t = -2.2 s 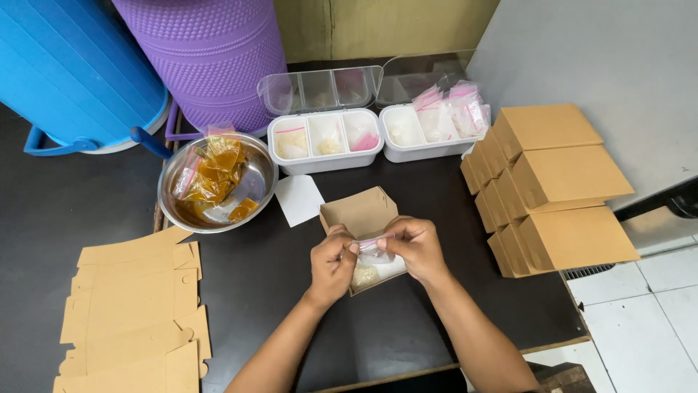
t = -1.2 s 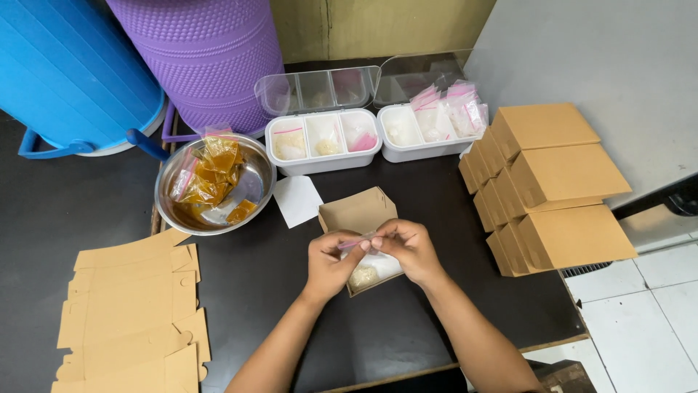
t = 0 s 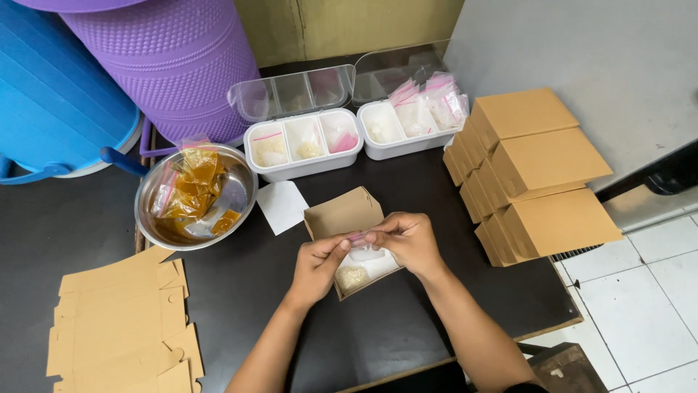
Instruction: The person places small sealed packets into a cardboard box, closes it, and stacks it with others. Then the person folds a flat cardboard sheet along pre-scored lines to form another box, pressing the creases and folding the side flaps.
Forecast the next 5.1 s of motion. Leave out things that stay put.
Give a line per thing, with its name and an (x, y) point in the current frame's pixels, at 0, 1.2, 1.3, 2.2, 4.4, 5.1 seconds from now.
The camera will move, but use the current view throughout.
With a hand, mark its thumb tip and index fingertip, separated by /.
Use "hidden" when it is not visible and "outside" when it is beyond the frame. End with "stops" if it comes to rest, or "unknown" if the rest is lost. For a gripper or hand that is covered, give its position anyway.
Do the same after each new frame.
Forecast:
clear zip packet of white powder: (363, 245) (356, 255) (355, 255) (325, 271) (368, 245) (368, 245)
zip packet of orange sauce: (225, 222) (225, 222) (225, 222) (225, 222) (410, 194) (395, 210)
left hand: (352, 239)/(364, 233) (351, 251)/(360, 230) (353, 249)/(358, 230) (286, 289)/(288, 273) unknown
right hand: (364, 238)/(371, 231) (366, 242)/(364, 238) (367, 241)/(365, 238) (345, 241)/(361, 252) (422, 183)/(418, 177) (398, 205)/(394, 193)

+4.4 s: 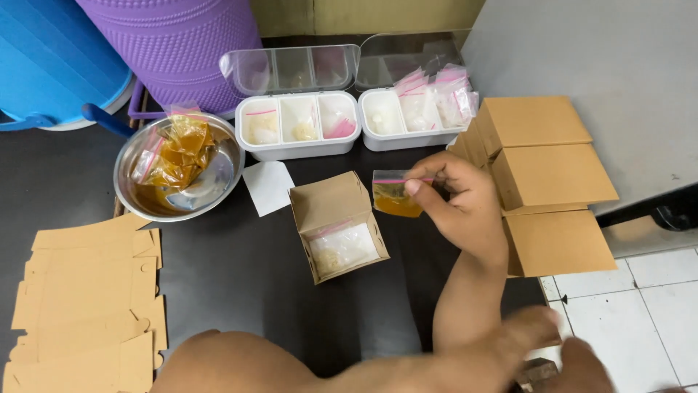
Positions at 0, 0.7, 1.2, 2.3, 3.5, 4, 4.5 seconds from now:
brown cardboard box: (338, 227) (338, 227) (338, 227) (338, 227) (336, 228) (342, 224) (343, 213)
zip packet of orange sauce: (397, 195) (378, 211) (366, 211) (359, 238) (359, 234) (367, 250) (359, 235)
right hand: (408, 187)/(405, 179) (380, 206)/(377, 193) (380, 203)/(384, 199) (371, 230)/(371, 232) (370, 224)/(371, 221) (373, 234)/(370, 236) (370, 221)/(371, 216)

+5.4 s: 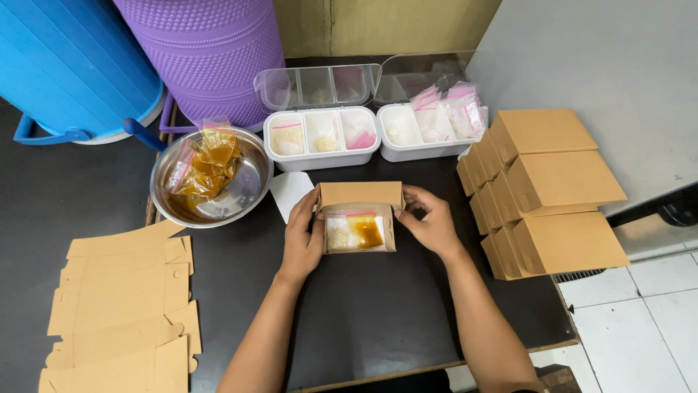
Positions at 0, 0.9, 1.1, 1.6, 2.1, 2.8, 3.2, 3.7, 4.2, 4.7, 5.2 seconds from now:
brown cardboard box: (359, 218) (348, 214) (344, 202) (340, 204) (340, 203) (376, 203) (376, 203) (376, 203) (374, 204) (376, 207) (365, 199)
left hand: (317, 214)/(317, 186) (341, 234)/(315, 186) (332, 223)/(291, 183) (365, 243)/(292, 191) (363, 244)/(291, 191) (347, 229)/(331, 207) (351, 226)/(348, 222) (351, 228)/(349, 223) (351, 232)/(325, 203) (345, 223)/(344, 201) (347, 221)/(328, 201)
right hand: (396, 213)/(399, 187) (386, 237)/(384, 207) (369, 234)/(382, 208) (361, 237)/(372, 204) (360, 241)/(371, 206) (371, 224)/(371, 202) (361, 223)/(359, 205) (361, 223)/(359, 204) (366, 225)/(371, 203) (395, 210)/(405, 200) (403, 197)/(393, 183)

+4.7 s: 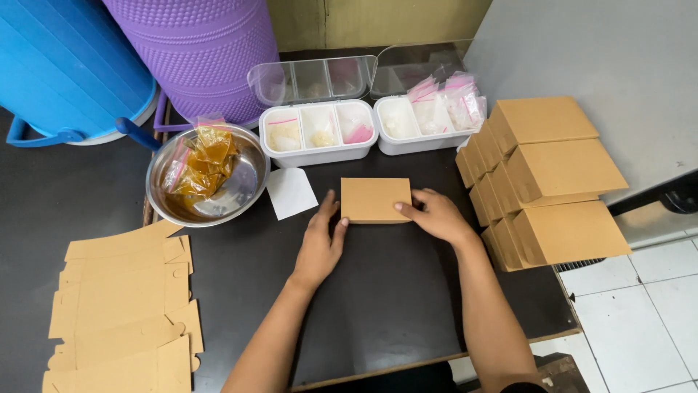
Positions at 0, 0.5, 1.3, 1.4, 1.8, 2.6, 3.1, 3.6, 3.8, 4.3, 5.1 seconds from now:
brown cardboard box: (375, 201) (364, 193) (436, 256) (491, 295) (619, 257) (606, 222) stops
flat die-cut cardboard sheet: (122, 325) (122, 325) (122, 325) (122, 325) (122, 325) (122, 325) (122, 325) (122, 325) (122, 325) (114, 346) (186, 277)
left hand: (344, 217)/(343, 195) (346, 215)/(326, 196) (401, 278)/(393, 240) (449, 308)/(438, 267) (582, 289)/(558, 260) (578, 276)/(554, 252) (310, 249)/(308, 239) (226, 275)/(205, 260) (218, 349)/(169, 325) outside outside
right hand: (394, 204)/(404, 193) (402, 190)/(392, 176) (497, 348)/(492, 351) (552, 366)/(560, 331) (663, 298)/(666, 272) (669, 284)/(691, 273) (417, 303)/(409, 288) (290, 236)/(291, 247) (215, 278)/(217, 278) outside/(138, 391) (252, 260)/(252, 252)

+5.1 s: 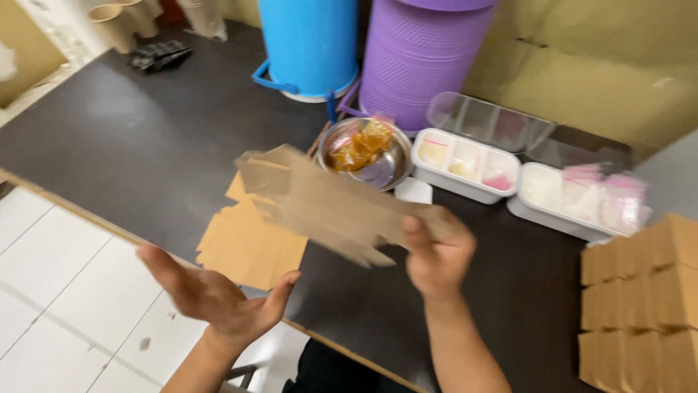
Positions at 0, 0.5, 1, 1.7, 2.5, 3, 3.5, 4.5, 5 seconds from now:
flat die-cut cardboard sheet: (338, 210) (474, 293) (474, 291) (465, 300) stops
left hand: (302, 261)/(183, 261) (452, 228)/(451, 210) (469, 271)/(475, 245) (458, 282)/(468, 260) (456, 266)/(459, 245) (458, 269)/(468, 242) (458, 263)/(458, 235) (471, 265)/(468, 239) (471, 261)/(446, 230)
right hand: (407, 216)/(407, 212) (530, 237)/(527, 237) (515, 252)/(531, 229) (493, 256)/(483, 253) (459, 267)/(467, 241) (468, 265)/(479, 242) (464, 266)/(473, 242) (473, 266)/(476, 241) (471, 264)/(477, 242)

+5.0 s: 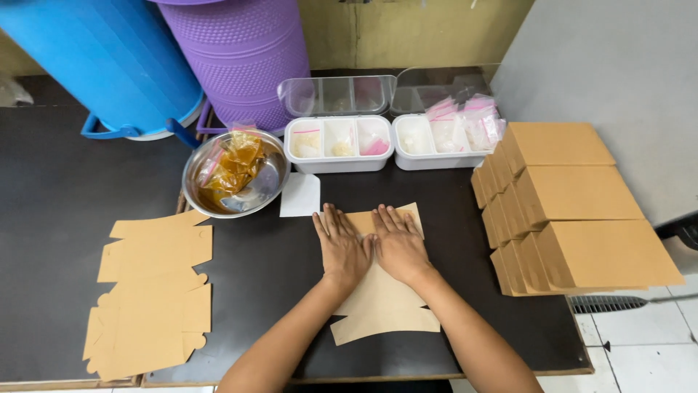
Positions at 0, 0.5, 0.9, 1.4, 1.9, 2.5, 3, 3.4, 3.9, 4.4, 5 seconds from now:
left hand: (372, 236)/(342, 215) (368, 237)/(359, 213) (370, 236)/(352, 212) (368, 238)/(349, 214) (368, 240)/(361, 215) (367, 238)/(351, 214) (364, 240)/(351, 213) (361, 239)/(351, 210) (338, 228)/(334, 231) (331, 231)/(330, 215) (335, 231)/(324, 199)
right hand: (375, 237)/(375, 213) (374, 240)/(367, 212) (379, 239)/(388, 212) (375, 241)/(378, 216) (374, 242)/(376, 217) (371, 245)/(374, 218) (366, 248)/(367, 218) (364, 247)/(366, 215) (377, 227)/(383, 231) (369, 245)/(368, 216) (403, 214)/(394, 208)

